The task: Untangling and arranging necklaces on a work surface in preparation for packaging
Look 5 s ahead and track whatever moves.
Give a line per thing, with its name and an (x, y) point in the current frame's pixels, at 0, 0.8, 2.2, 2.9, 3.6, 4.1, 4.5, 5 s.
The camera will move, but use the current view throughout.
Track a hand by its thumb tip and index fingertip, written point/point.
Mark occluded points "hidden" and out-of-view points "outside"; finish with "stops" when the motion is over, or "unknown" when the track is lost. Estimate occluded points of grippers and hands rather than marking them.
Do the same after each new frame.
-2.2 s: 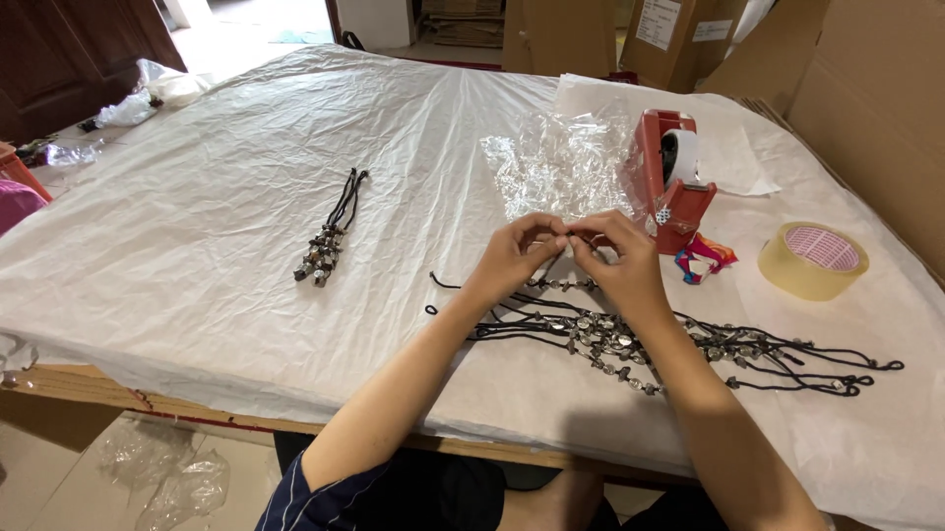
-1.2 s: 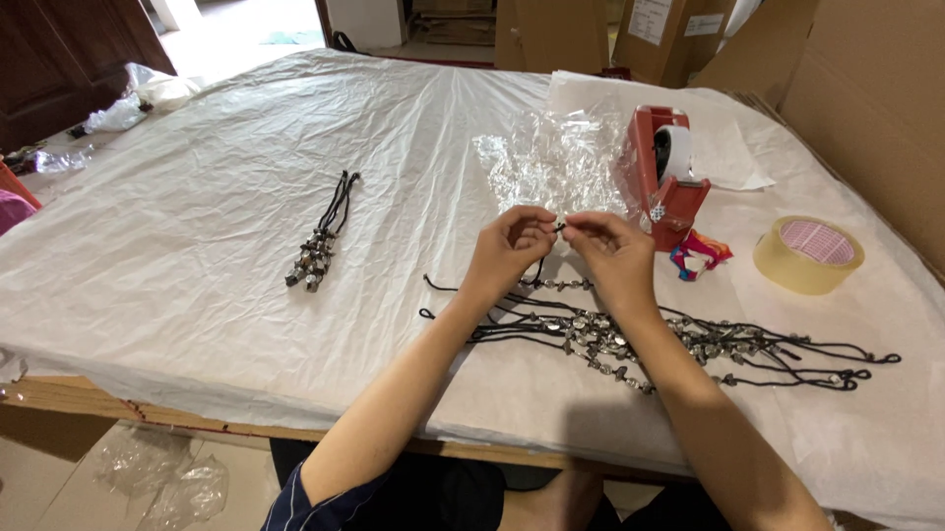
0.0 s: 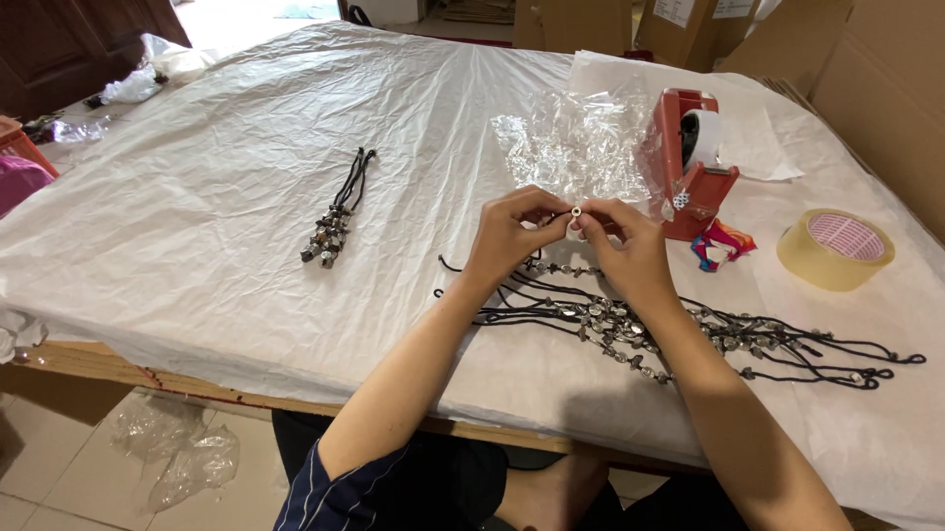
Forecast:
black cord necklace with silver beads: (570, 268) (567, 268) (638, 200) (640, 210) (632, 205) (633, 200) (615, 195) (431, 167)
left hand: (573, 218)/(570, 204) (571, 224)/(568, 211) (573, 216)/(581, 200) (563, 217)/(580, 213) (573, 222)/(575, 203) (571, 213)/(576, 204) (557, 199)/(558, 195) (397, 142)/(401, 127)
right hand: (581, 217)/(578, 208) (572, 216)/(575, 210) (818, 161)/(817, 163) (809, 165)/(809, 169) (797, 162)/(801, 169) (804, 160)/(806, 170) (769, 166)/(775, 169) (570, 253)/(567, 247)

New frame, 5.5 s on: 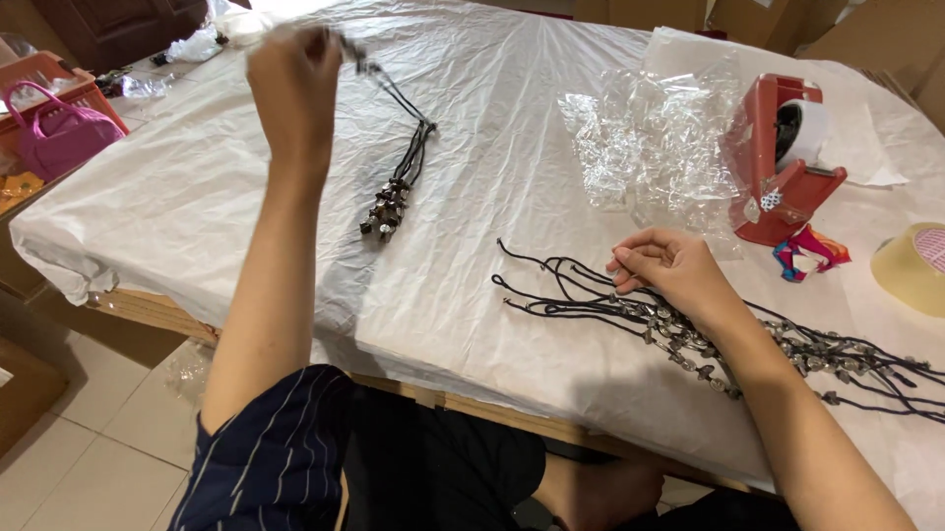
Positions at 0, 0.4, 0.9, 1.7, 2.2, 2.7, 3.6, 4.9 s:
black cord necklace with silver beads: (369, 69) (359, 163) (362, 183) hidden hidden hidden hidden hidden
left hand: (335, 37)/(342, 62) (343, 181)/(336, 177) (358, 212)/(349, 204) (396, 140)/(397, 148) (414, 159)/(408, 133) (383, 146)/(374, 145) (398, 175)/(377, 168) (701, 260)/(688, 263)
right hand: (619, 255)/(615, 255) (613, 257)/(611, 253) (610, 258)/(608, 253) (607, 256)/(604, 254) (608, 255)/(604, 254) (600, 255)/(596, 252) (597, 261)/(592, 256) (797, 216)/(794, 216)

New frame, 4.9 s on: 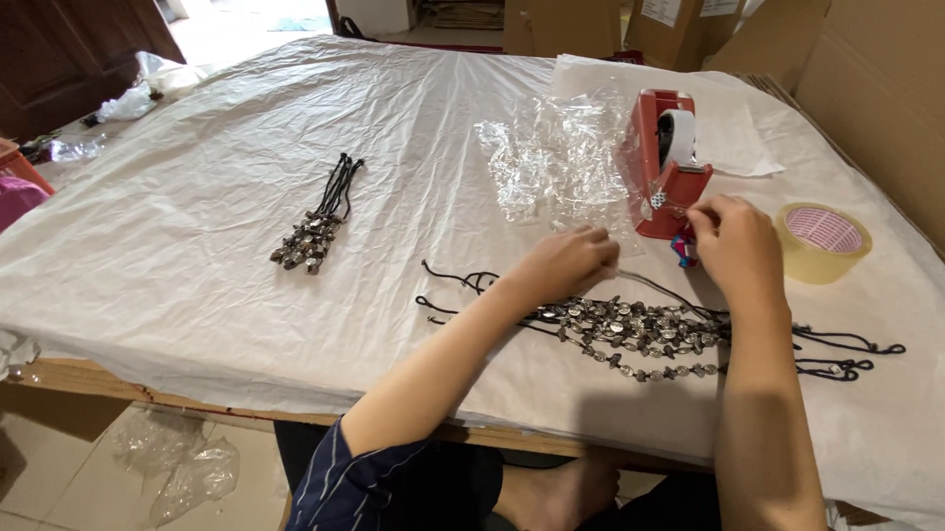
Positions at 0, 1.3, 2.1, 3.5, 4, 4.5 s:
black cord necklace with silver beads: (672, 294) (605, 272) (612, 269) (604, 281) (600, 287) (594, 289)
left hand: (618, 265)/(610, 269) (551, 176)/(548, 172) (590, 196)/(593, 188) (597, 225)/(601, 224) stops
right hand: (694, 214)/(693, 214) (616, 249)/(609, 225) (645, 182)/(592, 195) (688, 237)/(680, 238) (760, 242)/(733, 213) (878, 233)/(886, 257)

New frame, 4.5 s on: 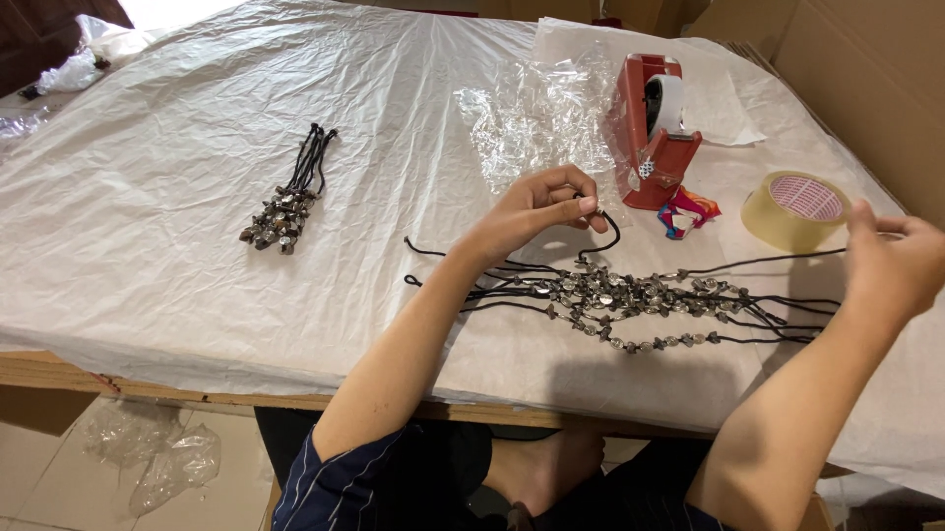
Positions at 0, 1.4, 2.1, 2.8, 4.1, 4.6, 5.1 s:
black cord necklace with silver beads: (588, 265) (598, 226) (575, 218) (588, 206) (567, 237) (575, 227) (768, 147)
left hand: (594, 205)/(595, 206) (479, 107)/(484, 108) (401, 96)/(412, 88) (372, 95)/(378, 89) (503, 136)/(498, 137) (520, 156)/(511, 154) (571, 215)/(583, 215)
right hand: (858, 203)/(864, 227) (595, 239)/(584, 235) (611, 256)/(589, 244) (650, 256)/(621, 225) (600, 228)/(592, 178) (622, 212)/(615, 173) (789, 159)/(825, 108)

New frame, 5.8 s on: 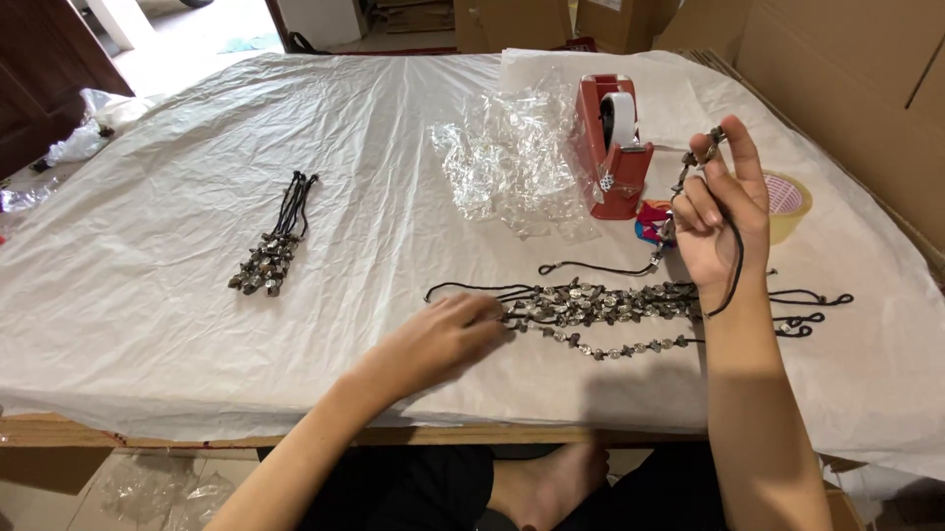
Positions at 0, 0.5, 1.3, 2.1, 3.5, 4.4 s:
black cord necklace with silver beads: (688, 165) (653, 174) (571, 221) (567, 247) (524, 242) (521, 243)
small multicolored cloth: (654, 223) (654, 223) (654, 223) (655, 219) (515, 182) (496, 188)
large pile of beaded cord necklaces: (605, 307) (582, 306) stops
left hand: (502, 341)/(501, 331) (521, 289)/(517, 271) (450, 171)/(452, 166) (454, 173)/(439, 166) (499, 198)/(495, 176) (503, 202)/(493, 190)
right hand: (708, 167)/(726, 122) (669, 184)/(666, 135) (674, 202)/(680, 186) (651, 229)/(666, 210) (537, 191)/(543, 168) (528, 201)/(529, 189)

